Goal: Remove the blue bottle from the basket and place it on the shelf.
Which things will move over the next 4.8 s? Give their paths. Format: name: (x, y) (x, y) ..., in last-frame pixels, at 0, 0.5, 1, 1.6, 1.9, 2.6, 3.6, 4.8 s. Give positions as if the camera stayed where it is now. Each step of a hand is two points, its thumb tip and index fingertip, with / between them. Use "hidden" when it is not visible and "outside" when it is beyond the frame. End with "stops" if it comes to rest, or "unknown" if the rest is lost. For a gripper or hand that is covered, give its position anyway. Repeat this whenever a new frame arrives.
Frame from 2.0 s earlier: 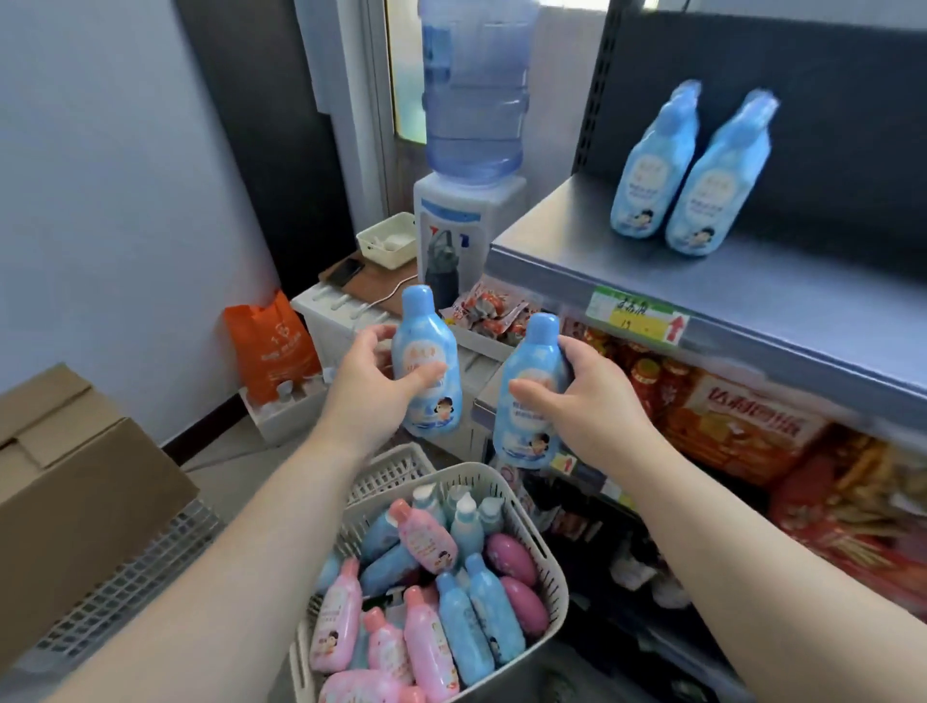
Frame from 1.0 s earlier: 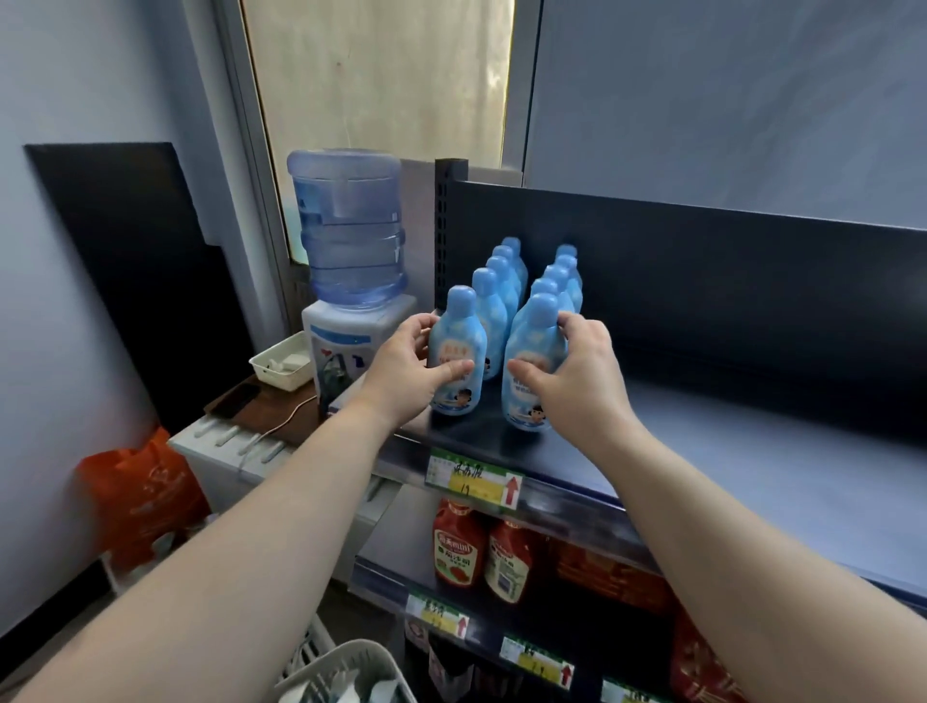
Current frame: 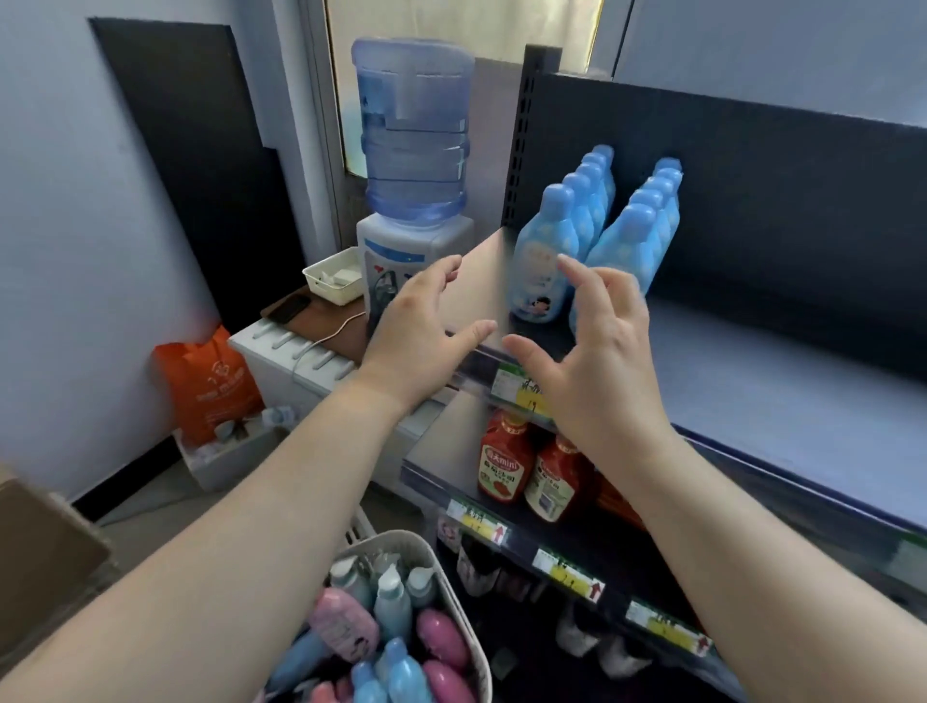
blue bottle: (368, 687) (368, 687) (368, 687) (368, 687) outside outside (406, 559) (531, 283)
blue bottle: (406, 677) (406, 677) (406, 677) (406, 677) outside (404, 687) (485, 541) (592, 321)
left hand: (491, 321)/(456, 253) (279, 559)/(251, 496) outside/(269, 687) outside/(341, 695) (383, 697)/(338, 681) (352, 686)/(322, 680) (433, 559)/(420, 522) (580, 275)/(517, 242)
right hand: (507, 333)/(559, 254) (361, 535)/(381, 469) (363, 656)/(378, 600) (398, 693)/(416, 649) outside/(411, 685) outside/(404, 661) (460, 578)/(460, 493) (618, 328)/(634, 257)

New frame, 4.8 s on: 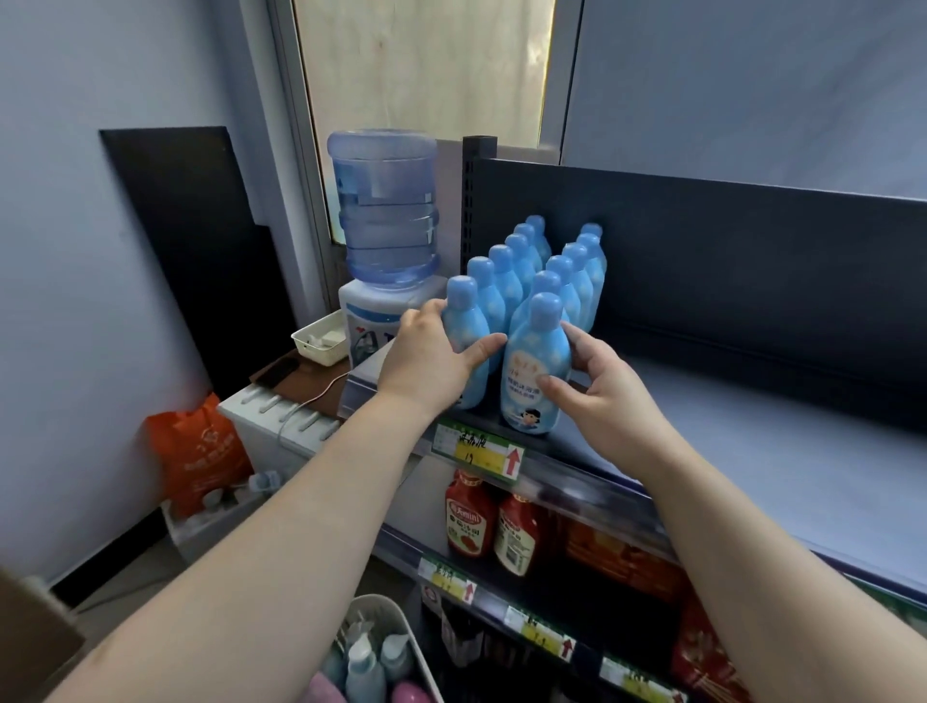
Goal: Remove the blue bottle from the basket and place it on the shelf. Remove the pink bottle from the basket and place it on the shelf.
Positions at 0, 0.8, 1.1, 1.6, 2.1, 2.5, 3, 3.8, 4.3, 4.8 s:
pink bottle: outside outside outside outside outside outside outside (390, 536) (676, 353) (655, 292)
pink bottle: (322, 698) (322, 698) (322, 698) (322, 698) (324, 689) (332, 682) (336, 699) (518, 526) (748, 380) (717, 318)
left hand: (502, 333)/(451, 305) (479, 368)/(443, 309) (418, 414)/(372, 355) outside outside outside outside (407, 532)/(415, 492) (693, 355)/(678, 342) (666, 286)/(643, 278)
right hand: (536, 377)/(547, 314) (518, 391)/(550, 339) (467, 448)/(492, 388) outside/(340, 670) outside/(301, 689) outside/(317, 668) outside/(310, 692) (474, 556)/(494, 501) (744, 394)/(756, 365) (718, 319)/(731, 302)

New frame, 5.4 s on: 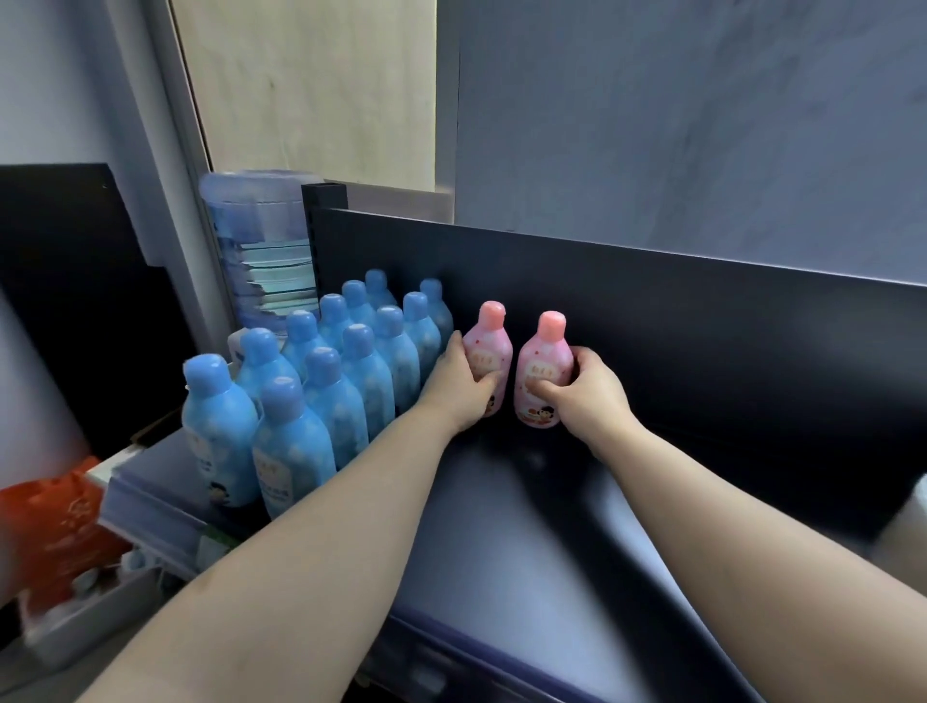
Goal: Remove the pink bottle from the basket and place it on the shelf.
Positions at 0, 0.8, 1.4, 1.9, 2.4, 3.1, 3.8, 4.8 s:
pink bottle: (487, 359) (486, 342) (487, 331) stops
pink bottle: (543, 373) (541, 362) (541, 346) stops
pink bottle: outside outside outside outside outside outside outside (156, 590)
pink bottle: outside outside outside outside outside outside outside (278, 585)
left hand: (501, 370)/(468, 334) (500, 361)/(451, 317) (367, 547)/(365, 462) outside outside outside outside (89, 631)/(146, 538)
right hand: (530, 380)/(554, 351) (529, 374)/(573, 337) (388, 479)/(407, 449) outside outside outside outside (172, 601)/(240, 564)

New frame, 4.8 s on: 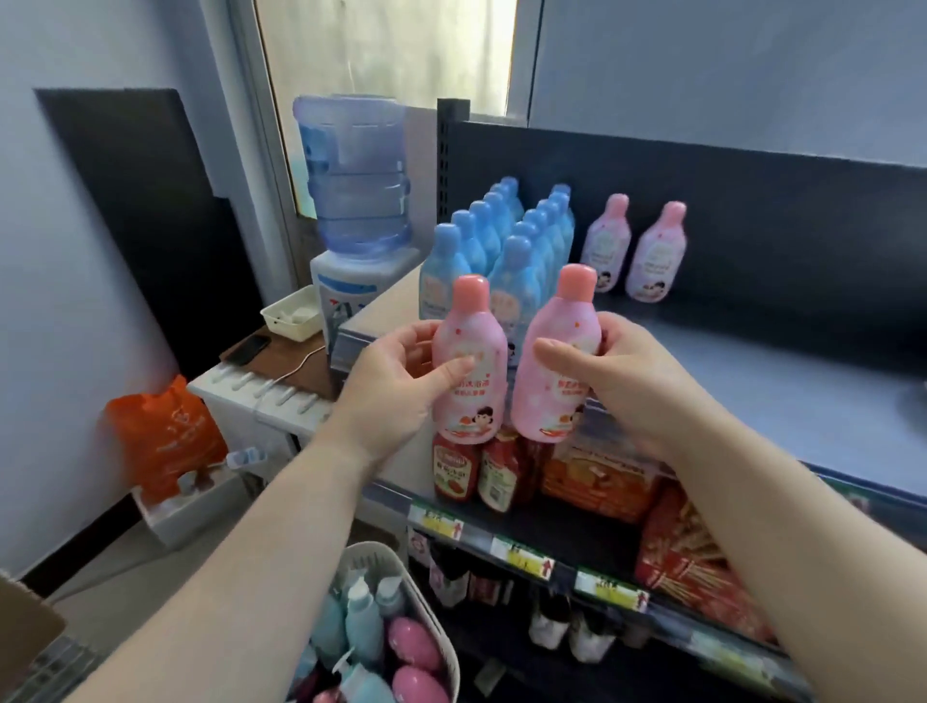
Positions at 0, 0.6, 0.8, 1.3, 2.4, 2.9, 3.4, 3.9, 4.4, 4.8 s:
pink bottle: (469, 365) (611, 282) (605, 274) (608, 268) (606, 249) stops
pink bottle: (556, 359) (693, 289) (675, 283) (654, 278) (654, 262) stops
left hand: (477, 363)/(461, 331) (631, 270)/(608, 254) (623, 260)/(601, 245) (641, 270)/(608, 247) (653, 247)/(621, 214) (496, 381)/(465, 317) (262, 645)/(244, 581) outside outside outside
right hand: (527, 345)/(536, 343) (674, 274)/(696, 271) (660, 266)/(681, 269) (654, 291)/(679, 269) (653, 264)/(692, 212) (507, 382)/(534, 287) (335, 624)/(349, 535) outside/(352, 635) outside/(339, 653) outside

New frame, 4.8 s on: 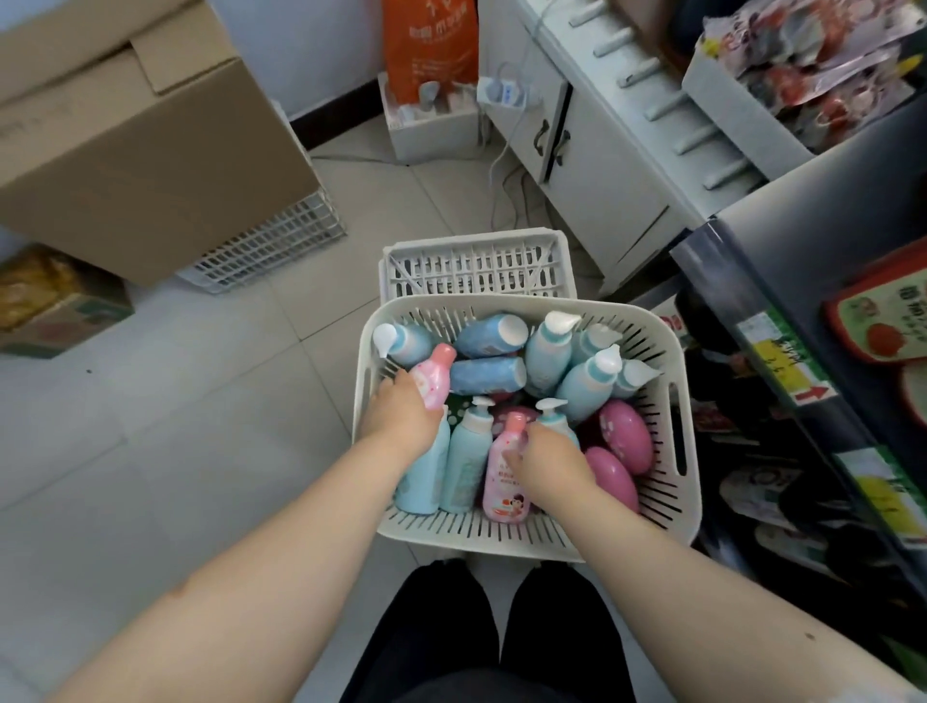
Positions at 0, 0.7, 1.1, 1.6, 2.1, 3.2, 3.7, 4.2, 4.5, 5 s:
pink bottle: (427, 384) (428, 393) (493, 373) outside hidden hidden hidden hidden hidden hidden
pink bottle: (508, 470) (503, 470) (603, 446) hidden hidden hidden hidden hidden hidden hidden
left hand: (443, 389)/(419, 379) (439, 425)/(416, 396) (525, 411)/(485, 356) outside unknown
right hand: (515, 440)/(529, 438) (488, 465)/(517, 443) (576, 445)/(619, 407) unknown

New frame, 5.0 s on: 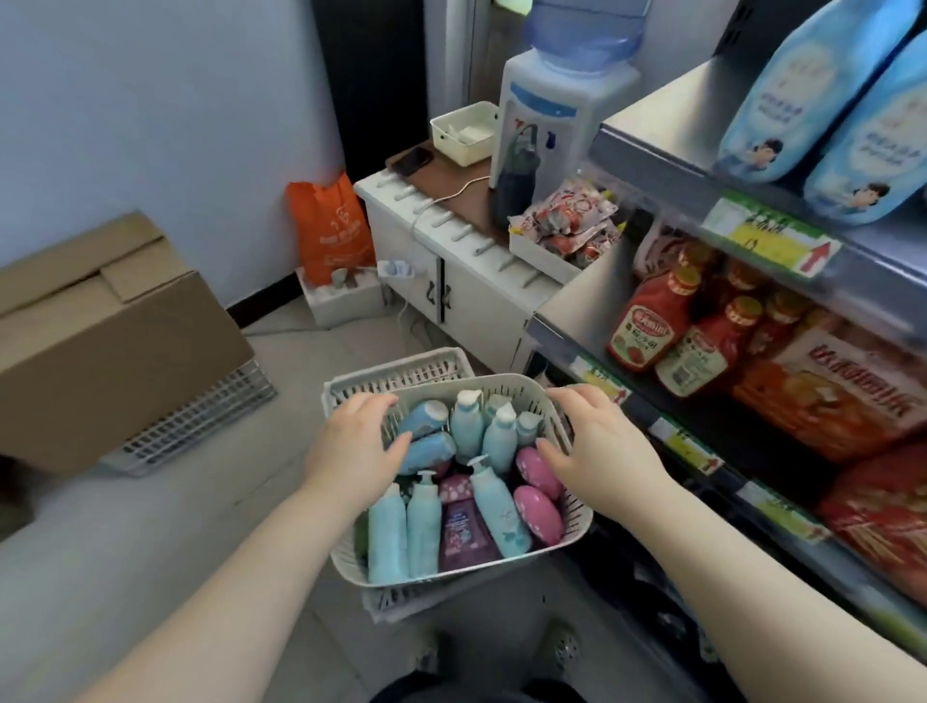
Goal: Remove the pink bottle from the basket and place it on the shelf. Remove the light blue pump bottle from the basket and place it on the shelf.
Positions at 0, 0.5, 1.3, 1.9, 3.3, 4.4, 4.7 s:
light blue pump bottle: (345, 434) (345, 434) (369, 426) (361, 420) outside outside outside
light blue pump bottle: (498, 512) (498, 512) (489, 501) (480, 470) outside outside outside
left hand: (408, 427)/(396, 391) (345, 483)/(335, 451) (343, 449)/(354, 425) (370, 403)/(369, 394) outside outside outside
right hand: (537, 431)/(540, 381) (473, 484)/(485, 450) (466, 506)/(490, 482) (468, 471)/(486, 433) outside outside outside

